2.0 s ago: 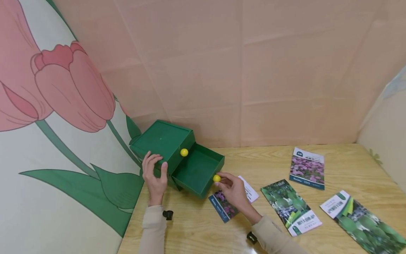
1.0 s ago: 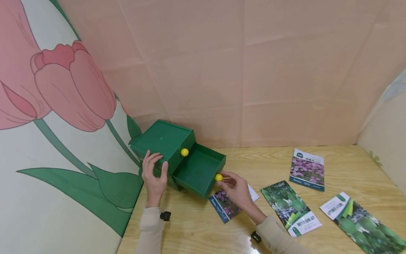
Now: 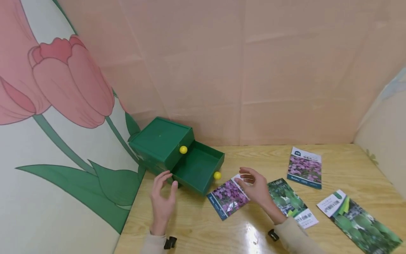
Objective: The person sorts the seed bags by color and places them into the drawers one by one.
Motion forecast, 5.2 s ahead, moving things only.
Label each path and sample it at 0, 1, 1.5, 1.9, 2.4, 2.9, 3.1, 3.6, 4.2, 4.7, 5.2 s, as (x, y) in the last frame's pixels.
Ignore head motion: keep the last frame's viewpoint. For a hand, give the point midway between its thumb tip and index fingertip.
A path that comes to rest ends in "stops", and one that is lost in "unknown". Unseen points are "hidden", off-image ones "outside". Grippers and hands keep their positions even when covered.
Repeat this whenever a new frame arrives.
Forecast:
left hand: (182, 179) (206, 202) (214, 204) (216, 204) (218, 205) (220, 206) (221, 206) (225, 208) (227, 208) (227, 207) (224, 204)
right hand: (245, 174) (252, 181) (253, 184) (253, 184) (258, 183) (259, 183) (259, 183) (261, 183) (265, 183) (266, 182) (263, 177)

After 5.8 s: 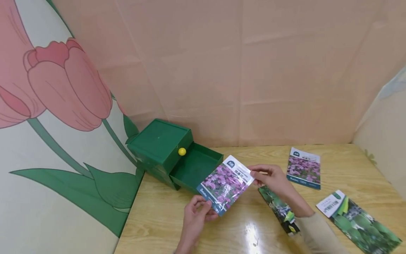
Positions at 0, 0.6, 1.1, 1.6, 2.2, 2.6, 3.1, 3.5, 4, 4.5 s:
purple flower seed bag: (226, 185) (218, 177) (211, 171) (205, 167) (201, 166) (198, 165) (195, 164) (192, 164) stops
left hand: (218, 201) (211, 194) (206, 190) (201, 185) (198, 183) (197, 183) (194, 181) (192, 180) (191, 179) (189, 179)
right hand: (257, 171) (249, 165) (243, 160) (237, 155) (232, 153) (227, 151) (223, 149) (219, 150) stops

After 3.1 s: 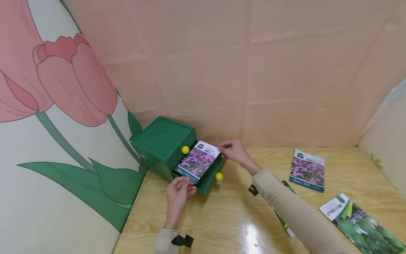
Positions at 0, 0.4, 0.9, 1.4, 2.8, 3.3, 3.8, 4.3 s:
left hand: (197, 180) (195, 179) (194, 178) (191, 177) (196, 179) (208, 180) (227, 185) (254, 189)
right hand: (226, 149) (222, 149) (221, 149) (219, 149) (224, 147) (240, 147) (266, 145) (295, 144)

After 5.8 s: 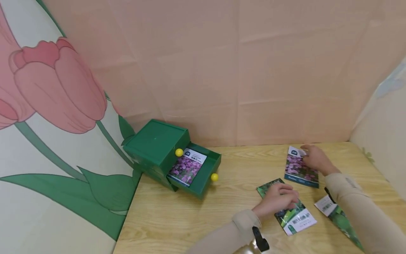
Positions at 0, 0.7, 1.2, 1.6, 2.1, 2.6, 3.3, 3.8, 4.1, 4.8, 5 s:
purple flower seed bag: (301, 168) (301, 170) (302, 172) (304, 172) (304, 170) (300, 174) (285, 176) (270, 174) (261, 169) (248, 165) (247, 164)
left hand: (304, 192) (314, 190) (315, 188) (309, 187) (306, 186) (297, 186) (278, 187) (260, 182) (251, 178) (237, 175) (236, 175)
right hand: (313, 152) (313, 157) (317, 158) (320, 157) (322, 153) (321, 154) (309, 158) (296, 156) (290, 153) (276, 149) (275, 148)

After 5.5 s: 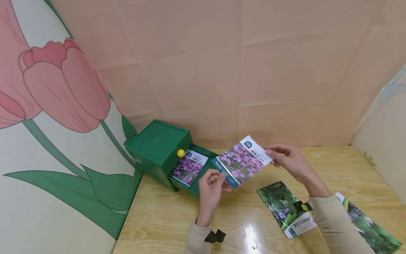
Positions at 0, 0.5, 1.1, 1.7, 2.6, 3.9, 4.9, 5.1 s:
purple flower seed bag: (242, 162) (238, 161) (228, 160) (219, 163) (209, 163) (198, 166) (195, 170) (194, 173)
left hand: (232, 175) (230, 175) (222, 175) (214, 178) (205, 181) (196, 181) stops
right hand: (273, 150) (268, 149) (260, 148) (249, 150) (238, 150) (223, 151) (220, 155) (220, 156)

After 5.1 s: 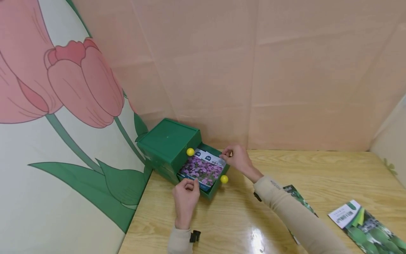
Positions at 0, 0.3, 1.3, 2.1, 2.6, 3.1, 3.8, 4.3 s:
left hand: (205, 182) (204, 182) (185, 166) (179, 160) stops
right hand: (229, 156) (229, 156) (234, 162) (230, 179) (228, 178) (226, 177) (222, 176) (219, 174)

